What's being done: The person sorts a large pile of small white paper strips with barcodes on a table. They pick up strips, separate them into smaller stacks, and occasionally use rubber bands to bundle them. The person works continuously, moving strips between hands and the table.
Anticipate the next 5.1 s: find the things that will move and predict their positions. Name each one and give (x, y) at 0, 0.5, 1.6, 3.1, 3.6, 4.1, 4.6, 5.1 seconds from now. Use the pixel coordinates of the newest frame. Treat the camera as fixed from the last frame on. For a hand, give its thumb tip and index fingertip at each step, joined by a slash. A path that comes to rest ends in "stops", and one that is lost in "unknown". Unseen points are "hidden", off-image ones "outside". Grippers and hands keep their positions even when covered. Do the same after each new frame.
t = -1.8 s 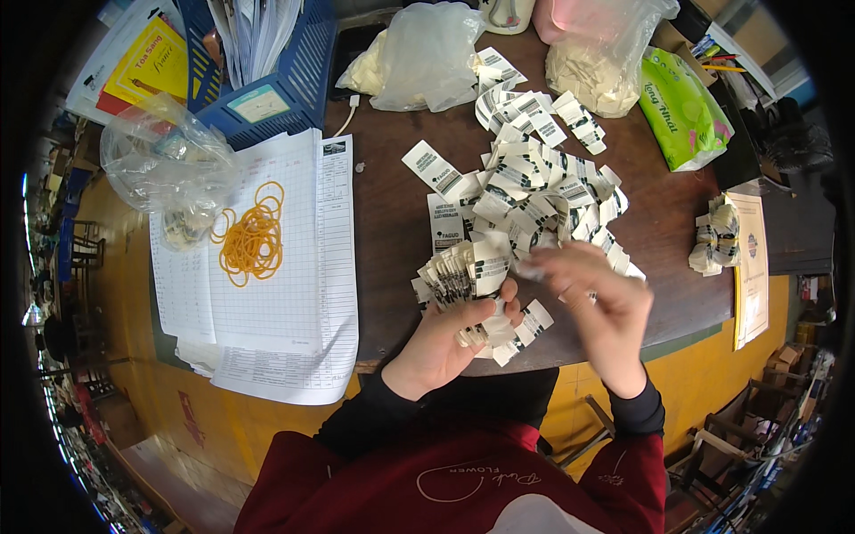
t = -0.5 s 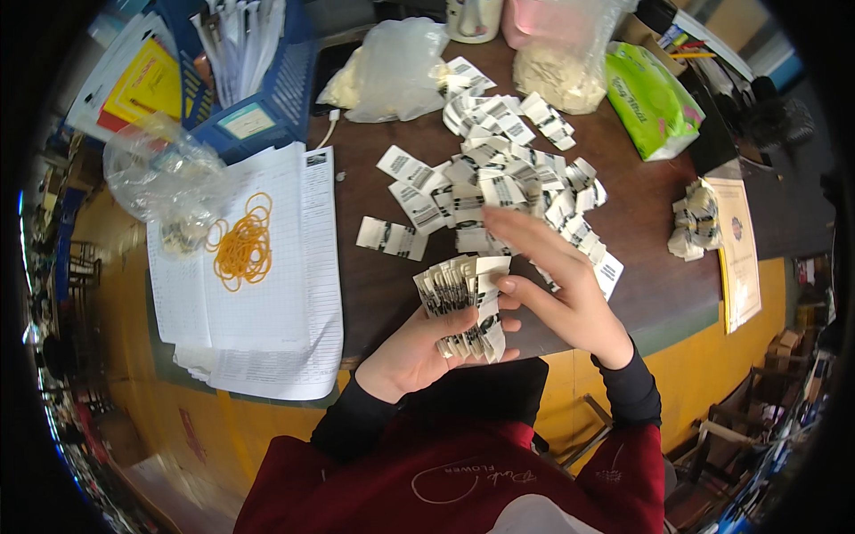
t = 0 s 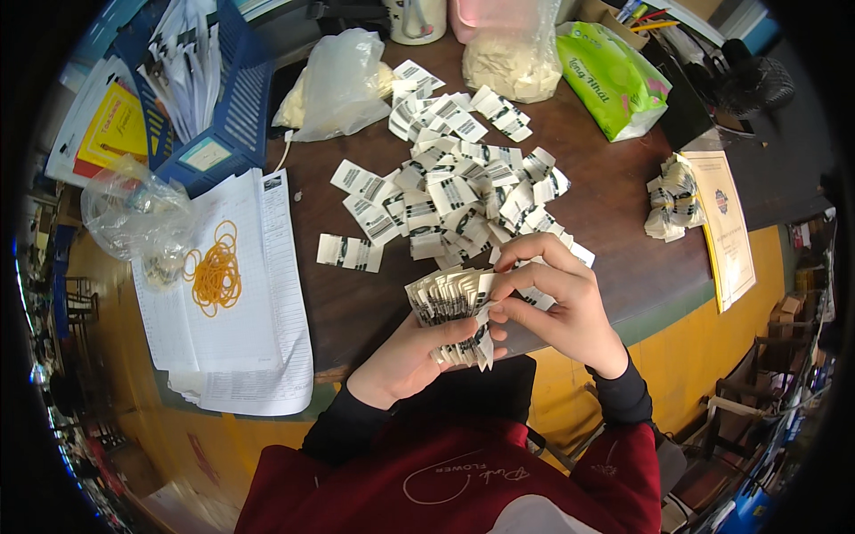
thick stack of white barcode labels: (453, 307) (473, 297) (504, 338) (416, 275) (413, 275) (421, 276) stops
left hand: (469, 321)/(488, 293) (477, 304)/(498, 284) (522, 378)/(530, 363) (456, 328)/(459, 286) (450, 307)/(447, 270) (459, 314)/(459, 283) (447, 310)/(458, 281) (450, 312)/(459, 280)
right hand: (502, 308)/(502, 291) (535, 294)/(531, 284) (496, 381)/(476, 275) (463, 292)/(477, 276) (460, 292)/(459, 267) (464, 298)/(464, 277) (466, 290)/(466, 275) (470, 289)/(476, 269)

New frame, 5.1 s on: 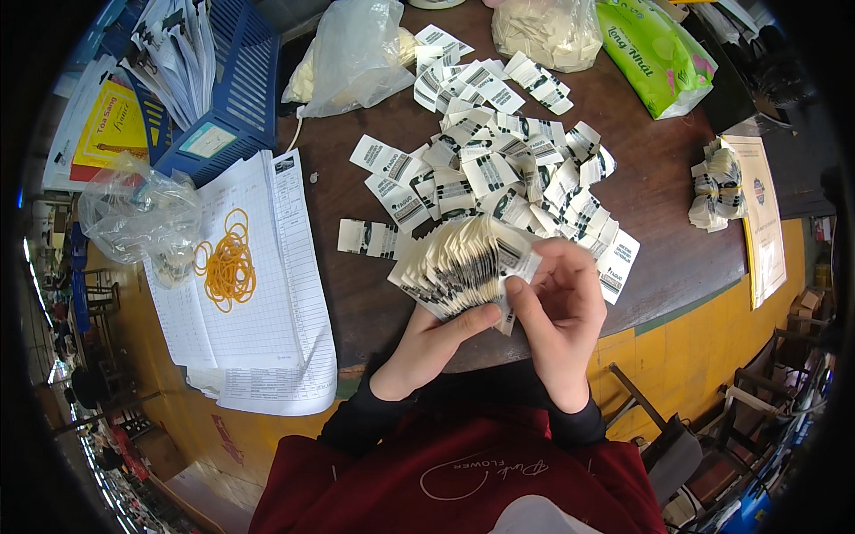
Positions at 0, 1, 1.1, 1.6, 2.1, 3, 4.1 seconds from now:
right hand: (510, 282)/(517, 261) (497, 290)/(504, 267) (495, 294)/(502, 267) (502, 284)/(506, 261) (511, 287)/(519, 265) (493, 298)/(505, 268) (489, 297)/(503, 269)

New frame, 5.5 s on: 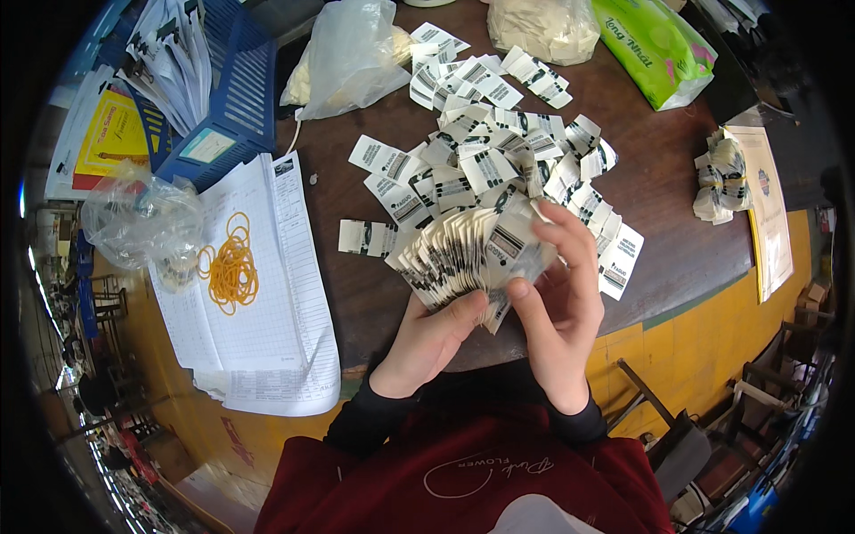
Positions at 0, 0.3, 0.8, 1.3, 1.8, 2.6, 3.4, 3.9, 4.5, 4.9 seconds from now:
left hand: (476, 296)/(480, 247) (488, 293)/(485, 249) (471, 295)/(475, 244) (473, 299)/(474, 249) (482, 296)/(476, 243) (489, 303)/(474, 245) (494, 309)/(480, 251) (493, 306)/(480, 254) stops
right hand: (505, 279)/(526, 234) (498, 287)/(533, 222) (504, 282)/(531, 223) (501, 282)/(501, 257) (505, 273)/(507, 251) (503, 276)/(511, 256) (505, 278)/(514, 262) (507, 276)/(518, 261) (495, 283)/(513, 263) (513, 270)/(526, 263)

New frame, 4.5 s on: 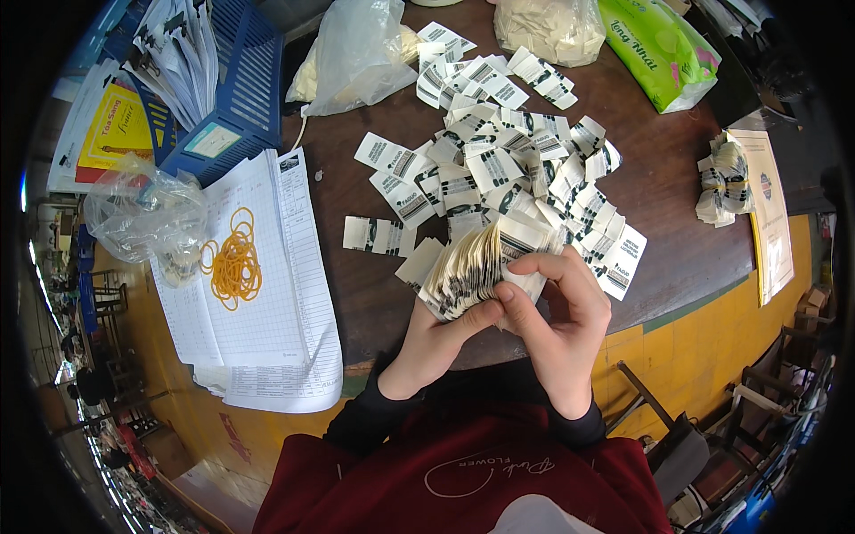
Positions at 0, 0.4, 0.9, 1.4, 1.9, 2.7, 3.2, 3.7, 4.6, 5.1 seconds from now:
thick stack of white barcode labels: (468, 271) (469, 271) (467, 272) (468, 272) (467, 273) (467, 291) (439, 266) (429, 263) (417, 261) (462, 267)
small stack of white barcode labels: hidden hidden hidden hidden hidden (527, 248) (682, 254) (709, 266) (703, 255) (703, 255)
pile of loose white barcode labels: (506, 166) (506, 166) (506, 166) (506, 166) (506, 166) (506, 166) (506, 166) (506, 166) (487, 141) (483, 151)
left hand: (492, 302)/(488, 258) (495, 305)/(489, 258) (497, 305)/(491, 263) (496, 309)/(488, 264) (499, 311)/(490, 263) (510, 314)/(500, 260) (464, 293)/(460, 249) (463, 290)/(463, 253) (455, 285)/(475, 241) (481, 298)/(491, 261)
right hand: (499, 287)/(517, 266) (517, 274)/(531, 267) (503, 286)/(510, 258) (502, 288)/(507, 266) (501, 289)/(514, 266) (526, 279)/(547, 242) (673, 266)/(701, 220) (708, 271)/(714, 216) (540, 237)/(541, 193) (493, 289)/(508, 254)

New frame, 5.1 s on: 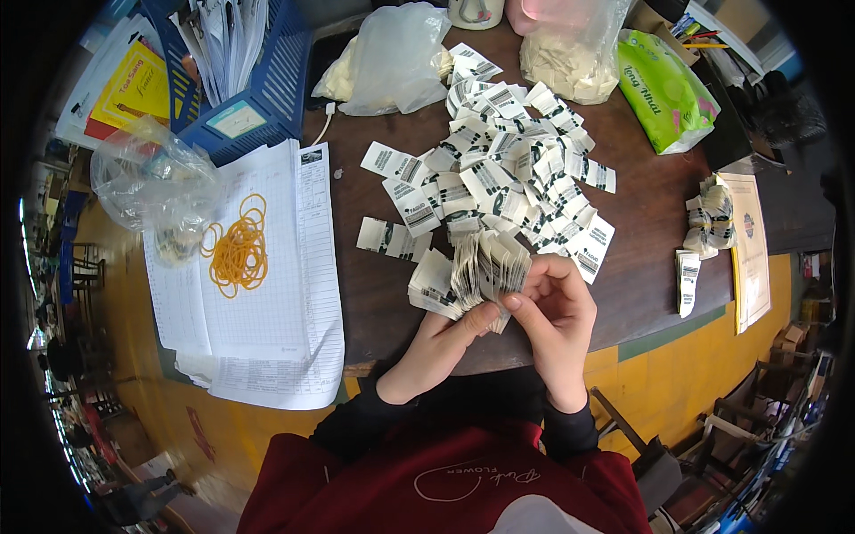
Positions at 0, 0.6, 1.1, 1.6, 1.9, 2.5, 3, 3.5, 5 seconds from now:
left hand: (486, 308)/(495, 275) (464, 307)/(487, 269) (463, 310)/(483, 268) (464, 309)/(487, 271) (470, 310)/(488, 269) (481, 307)/(496, 280) (482, 306)/(498, 277) (489, 311)/(503, 292) (492, 330)/(499, 291)
right hand: (501, 298)/(518, 267) (506, 302)/(533, 266) (508, 296)/(524, 272) (498, 302)/(505, 275) (502, 297)/(506, 277) (501, 300)/(505, 280) (502, 299)/(510, 285) (500, 303)/(506, 280) (491, 306)/(505, 287)

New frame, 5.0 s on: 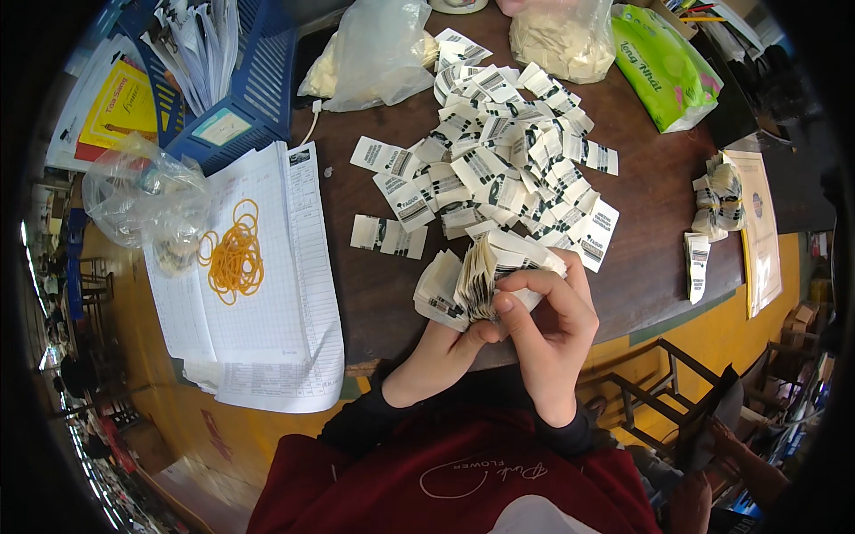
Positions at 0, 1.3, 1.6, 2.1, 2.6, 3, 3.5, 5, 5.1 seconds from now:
left hand: (493, 326)/(499, 283) (466, 319)/(478, 280) (477, 317)/(480, 267) (487, 320)/(496, 273) (483, 327)/(476, 259) (485, 329)/(477, 263) (487, 328)/(474, 262) (491, 320)/(497, 273) (490, 319)/(495, 272)
right hand: (489, 301)/(503, 280) (490, 304)/(507, 276) (511, 293)/(519, 277) (493, 307)/(514, 283) (494, 312)/(516, 285) (496, 310)/(515, 285) (497, 316)/(512, 292) (507, 305)/(517, 291) (506, 301)/(517, 287)

